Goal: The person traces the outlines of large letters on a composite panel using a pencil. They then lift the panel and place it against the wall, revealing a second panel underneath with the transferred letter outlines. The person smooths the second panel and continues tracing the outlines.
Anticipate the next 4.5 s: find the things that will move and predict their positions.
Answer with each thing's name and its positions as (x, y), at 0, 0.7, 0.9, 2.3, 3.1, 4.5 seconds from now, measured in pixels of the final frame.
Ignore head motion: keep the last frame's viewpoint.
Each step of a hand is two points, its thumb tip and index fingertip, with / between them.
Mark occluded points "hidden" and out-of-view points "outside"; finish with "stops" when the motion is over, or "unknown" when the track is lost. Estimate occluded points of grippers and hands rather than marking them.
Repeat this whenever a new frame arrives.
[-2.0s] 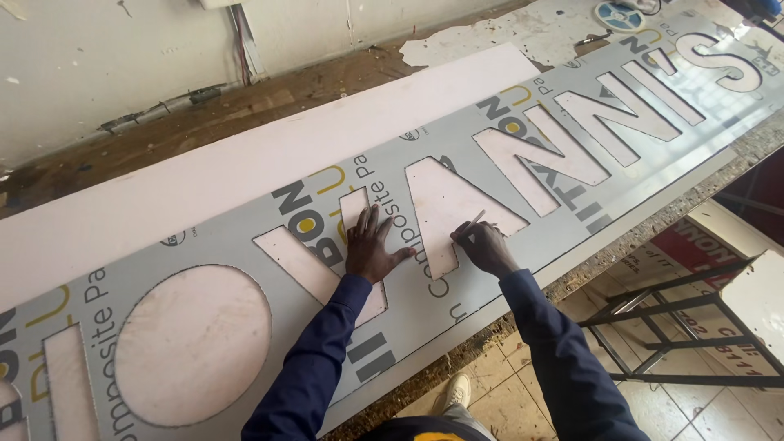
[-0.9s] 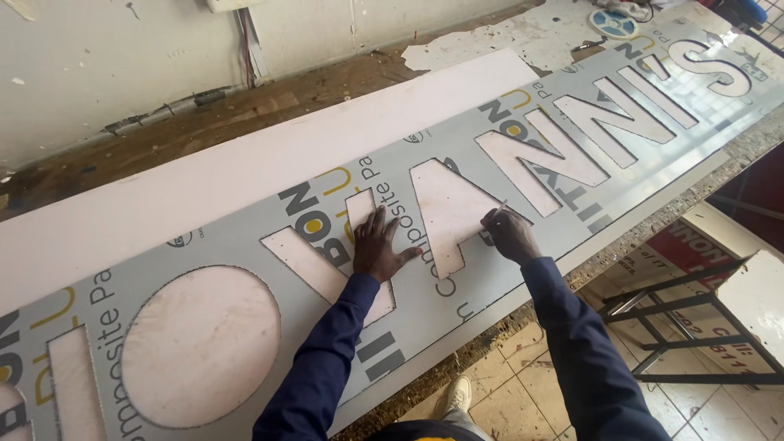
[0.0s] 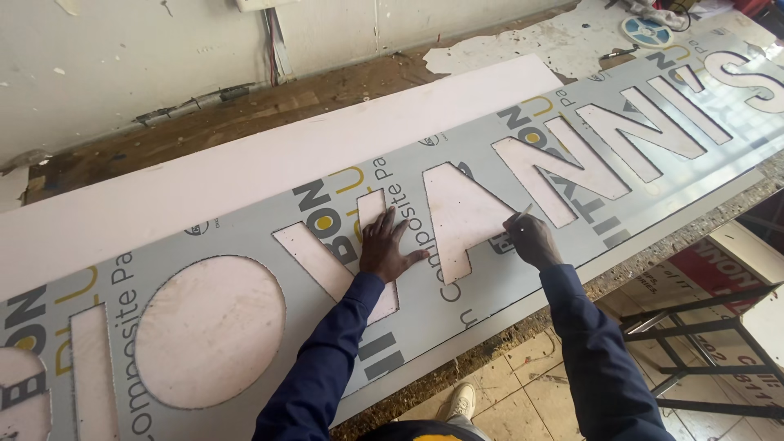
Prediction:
pencil: (521, 214) (522, 218) (525, 218) (516, 272) (453, 295) (437, 304)
left hand: (429, 256)/(407, 221) (428, 255)/(408, 221) (429, 255)/(408, 221) (428, 255)/(406, 224) (354, 285)/(352, 263) (344, 292)/(343, 274)
right hand: (506, 229)/(506, 233) (506, 224)/(508, 232) (507, 226)/(512, 234) (512, 262)/(499, 245) (453, 285)/(447, 274) (432, 295)/(433, 286)

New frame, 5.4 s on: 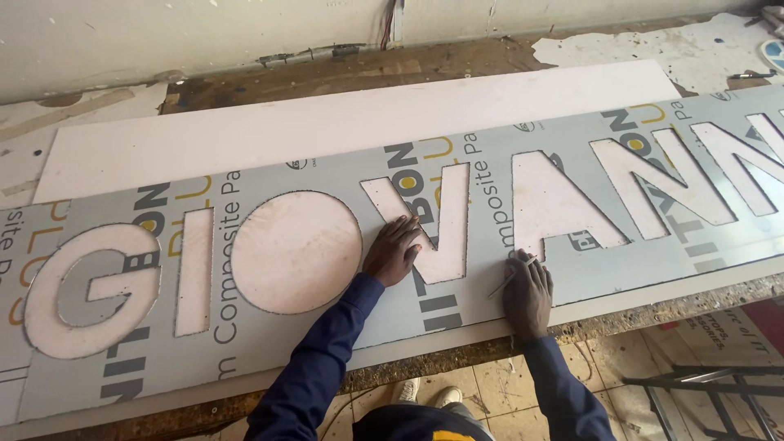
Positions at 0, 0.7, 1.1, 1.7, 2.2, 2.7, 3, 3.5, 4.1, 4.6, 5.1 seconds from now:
pencil: (508, 278) (508, 280) (508, 279) (507, 277) (506, 279) (507, 280) (507, 279) (505, 275) (402, 293) (384, 285) (379, 253)
left hand: (419, 247)/(422, 232) (420, 246)/(422, 233) (437, 261)/(435, 241) (438, 268)/(438, 250) (438, 273)/(442, 261) (446, 261)/(426, 230) (445, 269)/(430, 243) (429, 255)/(418, 264) (399, 260)/(407, 256) (218, 265)/(211, 250) (196, 247)/(181, 238)
right hand: (506, 270)/(507, 263) (506, 272)/(508, 263) (506, 271)/(507, 264) (506, 271)/(506, 262) (507, 269)/(506, 263) (509, 270)/(506, 265) (505, 273)/(503, 265) (502, 286)/(492, 271) (397, 302)/(390, 283) (372, 281)/(382, 266) (359, 255)/(386, 232)

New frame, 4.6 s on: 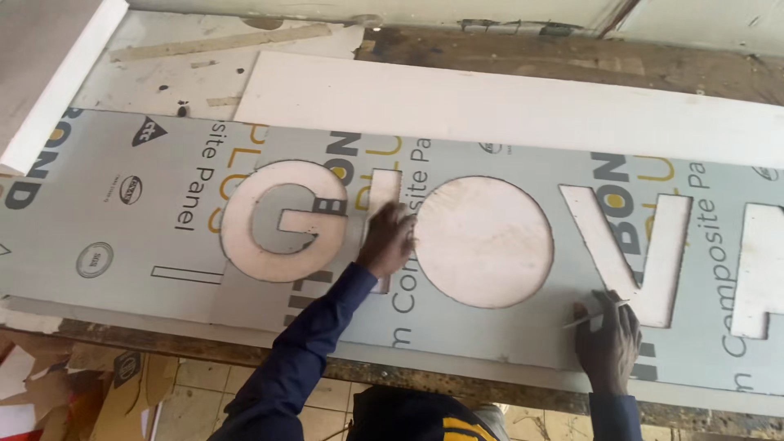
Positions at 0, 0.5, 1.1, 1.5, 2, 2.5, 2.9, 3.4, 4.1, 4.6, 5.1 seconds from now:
grey composite panel with cut-out letters: (710, 265) (710, 265) (710, 265) (710, 265) (713, 263) (714, 268) (711, 265) (718, 261) (732, 256) outside outside
pencil: (593, 316) (586, 278) (594, 277) (564, 259) (577, 248) (633, 260) (704, 269) (772, 258) (781, 248) outside outside
left hand: (414, 237)/(414, 221) (383, 209)/(376, 196) (374, 193)/(367, 175) (382, 184)/(382, 156) (389, 178)/(390, 128) (384, 162)/(390, 117) (383, 155)/(389, 108) (379, 151)/(388, 95) (348, 138)/(361, 80) (352, 118)/(365, 43) (356, 108)/(369, 23)
right hand: (579, 307)/(593, 294) (561, 272)/(600, 257) (570, 271)/(600, 258) (546, 254)/(580, 240) (551, 250)/(589, 231) (617, 251)/(644, 239) (682, 258)/(743, 253) (773, 236)/(774, 256) outside/(759, 251) outside outside

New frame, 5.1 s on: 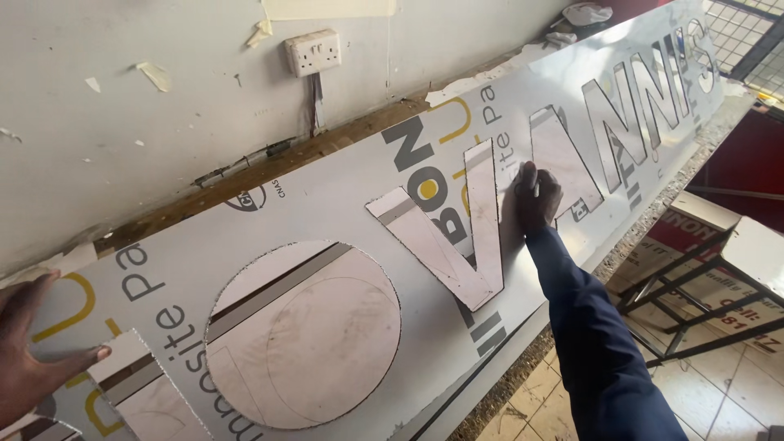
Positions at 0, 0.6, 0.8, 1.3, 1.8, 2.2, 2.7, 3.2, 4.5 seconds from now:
grey composite panel with cut-out letters: (514, 196) (528, 187) (540, 178) (517, 158) (382, 96) (287, 74) (228, 98) (245, 143) (229, 110)
pencil: (535, 183) (551, 180) (560, 174) (539, 160) (418, 106) (320, 83) (372, 45) (382, 45) (384, 45)
left hand: (106, 351)/(58, 272) (187, 215)/(138, 236) (174, 203)/(132, 217) (113, 179)/(70, 132) (198, 174)/(176, 164) (149, 125)/(159, 147) (74, 128)/(89, 152) (154, 97)/(110, 97) (235, 89)/(195, 85)
right hand: (530, 165)/(525, 186) (548, 157)/(542, 183) (559, 149)/(548, 174) (539, 129)/(523, 149) (405, 81)/(406, 86) (312, 58)/(315, 76) (362, 32)/(365, 28) (365, 47)/(378, 40) (367, 42)/(381, 38)

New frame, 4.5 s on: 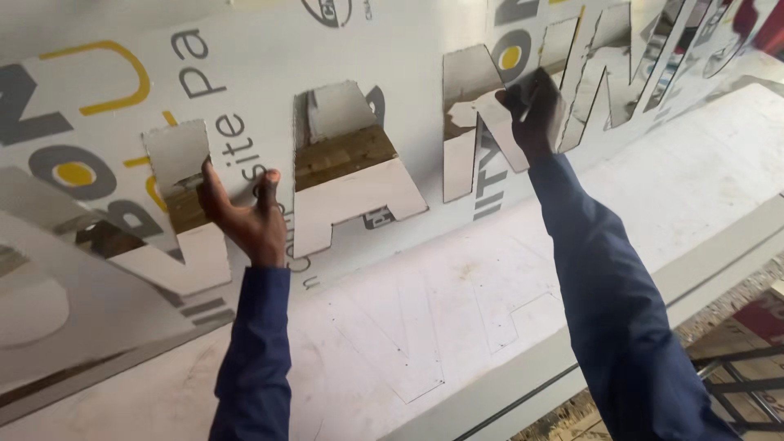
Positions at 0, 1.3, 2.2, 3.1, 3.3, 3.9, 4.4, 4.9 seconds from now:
grey composite panel with cut-out letters: (260, 190) (265, 210) (280, 209) stops
pencil: (527, 108) (509, 134) (502, 284) outside outside outside (745, 336) (697, 279)
left hand: (270, 172)/(207, 167) (260, 201)/(221, 182) (443, 355)/(424, 302) (449, 413)/(433, 378) (451, 423)/(433, 385) outside/(529, 424) (663, 416)/(629, 364) (681, 386)/(641, 327)
right hand: (498, 95)/(526, 97) (506, 122)/(516, 117) (487, 293)/(483, 258) outside/(556, 426) outside/(562, 440) outside (711, 333)/(702, 331) (677, 288)/(668, 283)

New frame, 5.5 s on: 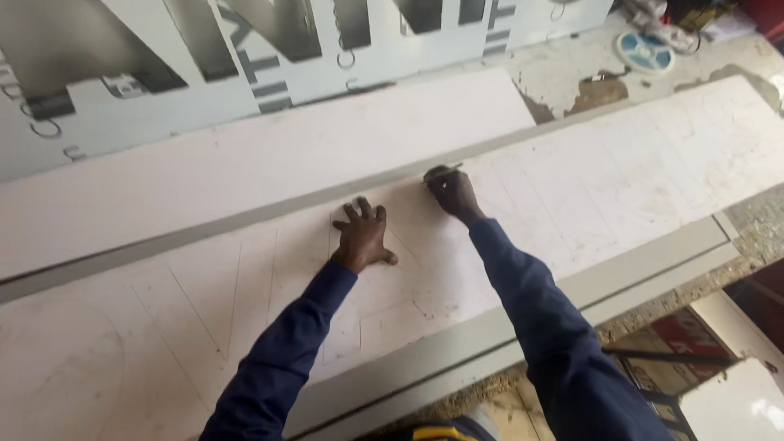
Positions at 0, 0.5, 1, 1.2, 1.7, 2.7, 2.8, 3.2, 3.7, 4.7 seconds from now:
pencil: (445, 172) (445, 174) (454, 197) (459, 207) (473, 231) (496, 281) (499, 286) (504, 291) (508, 290) (537, 281)
right hand: (429, 177)/(425, 173) (427, 183)/(425, 180) (438, 207)/(434, 202) (444, 215)/(439, 212) (457, 242)/(452, 238) (479, 284)/(473, 285) (482, 290)/(475, 289) (486, 294)/(479, 296) (491, 294)/(481, 293) (516, 283)/(509, 282)

